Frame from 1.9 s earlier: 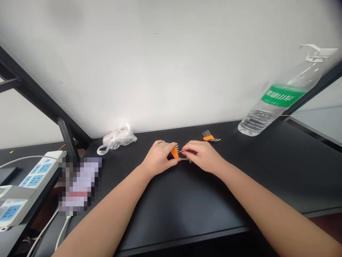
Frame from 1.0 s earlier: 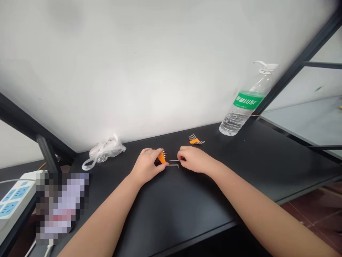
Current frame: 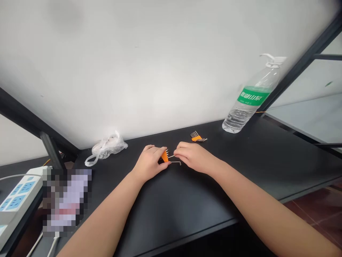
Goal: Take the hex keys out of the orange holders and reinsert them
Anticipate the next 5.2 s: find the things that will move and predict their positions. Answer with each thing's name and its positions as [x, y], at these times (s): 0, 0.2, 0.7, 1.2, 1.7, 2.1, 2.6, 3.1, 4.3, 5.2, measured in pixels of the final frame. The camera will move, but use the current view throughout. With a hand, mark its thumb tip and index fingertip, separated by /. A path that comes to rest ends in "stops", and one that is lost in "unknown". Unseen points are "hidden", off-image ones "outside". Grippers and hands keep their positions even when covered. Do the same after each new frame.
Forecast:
small metal hex key: [175, 162] [175, 162] [175, 163] [175, 163] [180, 160] [172, 158] [172, 158] [172, 156] [172, 158] hidden
right hand: [180, 155]/[177, 160] [176, 158]/[173, 163] [175, 159]/[174, 163] [182, 161]/[182, 165] [188, 162]/[189, 163] [182, 159]/[182, 162] [181, 158]/[181, 162] [180, 156]/[181, 161] [179, 156]/[178, 161] [176, 164]/[178, 163]

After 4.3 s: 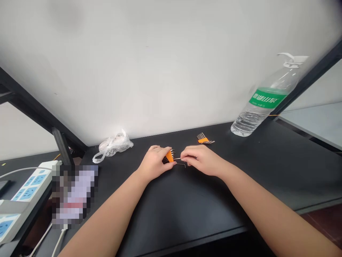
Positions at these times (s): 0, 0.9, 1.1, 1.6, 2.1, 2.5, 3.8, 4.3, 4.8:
tiny metal hex key: [181, 164] [176, 164] [179, 165] [176, 159] [175, 159] [176, 161] hidden hidden hidden
left hand: [175, 164]/[173, 150] [173, 159]/[171, 147] [170, 158]/[170, 146] [170, 159]/[171, 147] [171, 160]/[172, 149] [175, 162]/[175, 150] [172, 159]/[170, 146] stops
right hand: [185, 157]/[184, 162] [181, 165]/[184, 164] [189, 167]/[190, 169] [186, 162]/[185, 164] [184, 161]/[181, 166] [176, 161]/[180, 157] unknown

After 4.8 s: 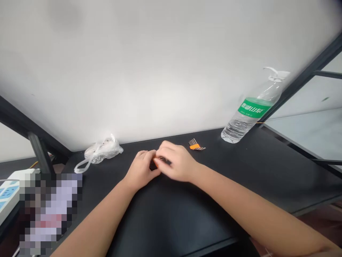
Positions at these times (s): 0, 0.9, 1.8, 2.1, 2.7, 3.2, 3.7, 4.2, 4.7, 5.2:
orange hex key holder: [158, 162] [158, 164] [160, 168] [153, 163] [143, 152] stops
orange hex key holder: [194, 146] [194, 146] [194, 146] [195, 145] [166, 157] [163, 162] stops
bunch of metal hex keys: [196, 146] [196, 146] [196, 146] [192, 143] [172, 161] [167, 164] [162, 166] [167, 158] stops
left hand: [160, 168]/[159, 155] [162, 172]/[161, 161] [164, 173]/[168, 161] [157, 167]/[159, 157] [166, 172]/[165, 150] [166, 168]/[163, 161] [168, 171]/[161, 170] [166, 170]/[153, 172] [166, 170]/[152, 173] [167, 168]/[159, 166]
right hand: [157, 164]/[154, 164] [161, 163]/[168, 168] [163, 164]/[169, 171] [188, 149]/[194, 145] [166, 153]/[171, 159] [163, 153]/[166, 161] [161, 154]/[166, 166] [165, 147]/[172, 157] [167, 147]/[174, 156] [169, 147]/[176, 156]

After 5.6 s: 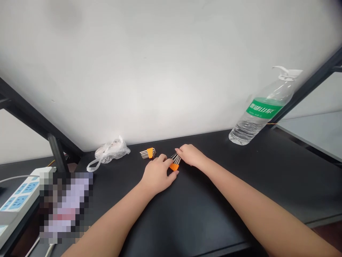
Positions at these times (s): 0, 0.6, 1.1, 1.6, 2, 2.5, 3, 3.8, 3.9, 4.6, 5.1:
orange hex key holder: [174, 166] [173, 170] [170, 170] [168, 168] [168, 169] [169, 169] [168, 170] [167, 170] [168, 169] [167, 163] [165, 161]
bunch of metal hex keys: [176, 159] [176, 161] [181, 160] [181, 160] [181, 161] [182, 161] [182, 162] [183, 156] stops
left hand: [176, 172]/[173, 167] [174, 174]/[172, 173] [172, 176]/[173, 165] [167, 173]/[170, 162] [167, 173]/[170, 162] [167, 173]/[170, 162] [167, 174]/[170, 161] [167, 173]/[170, 162] [167, 173]/[170, 162] [165, 166]/[167, 155] [165, 165]/[166, 154]
right hand: [177, 149]/[182, 159] [179, 151]/[183, 157] [187, 146]/[189, 150] [186, 154]/[183, 158] [184, 151]/[180, 152] [183, 154]/[182, 152] [184, 157]/[184, 156] [190, 158]/[187, 155] [190, 158]/[187, 155] [190, 157]/[188, 157] [185, 156]/[182, 158]

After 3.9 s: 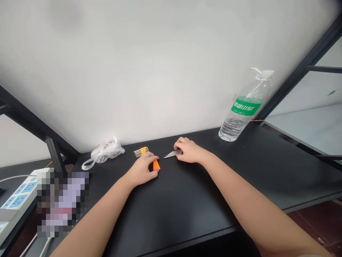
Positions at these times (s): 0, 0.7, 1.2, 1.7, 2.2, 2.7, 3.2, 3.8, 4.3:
orange hex key holder: [156, 165] [155, 159] [153, 157] [156, 158] [158, 158] [155, 157] [156, 158] stops
large metal hex key: hidden [169, 153] [163, 156] [160, 163] [160, 165] [160, 161] [160, 161] [160, 162] [161, 164]
left hand: [157, 170]/[161, 160] [156, 163]/[157, 153] [154, 162]/[155, 151] [157, 164]/[155, 153] [159, 165]/[160, 152] [156, 163]/[156, 150] [156, 164]/[156, 151] [156, 164]/[157, 152] [157, 165]/[158, 154]
right hand: [180, 155]/[177, 152] [178, 154]/[176, 154] [172, 153]/[170, 155] [163, 161]/[163, 158] [160, 162]/[157, 157] [181, 156]/[178, 157] [171, 157]/[169, 159] stops

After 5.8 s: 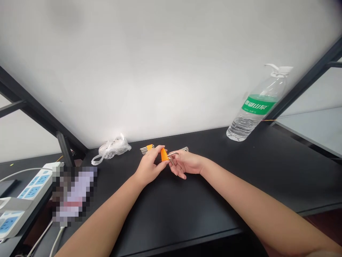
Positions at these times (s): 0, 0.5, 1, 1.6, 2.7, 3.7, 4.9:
right hand: [173, 154]/[170, 164] [169, 153]/[170, 158] [170, 154]/[174, 157] [184, 151]/[183, 153] [175, 156]/[175, 161] [185, 150]/[184, 152] [175, 157]/[170, 158]

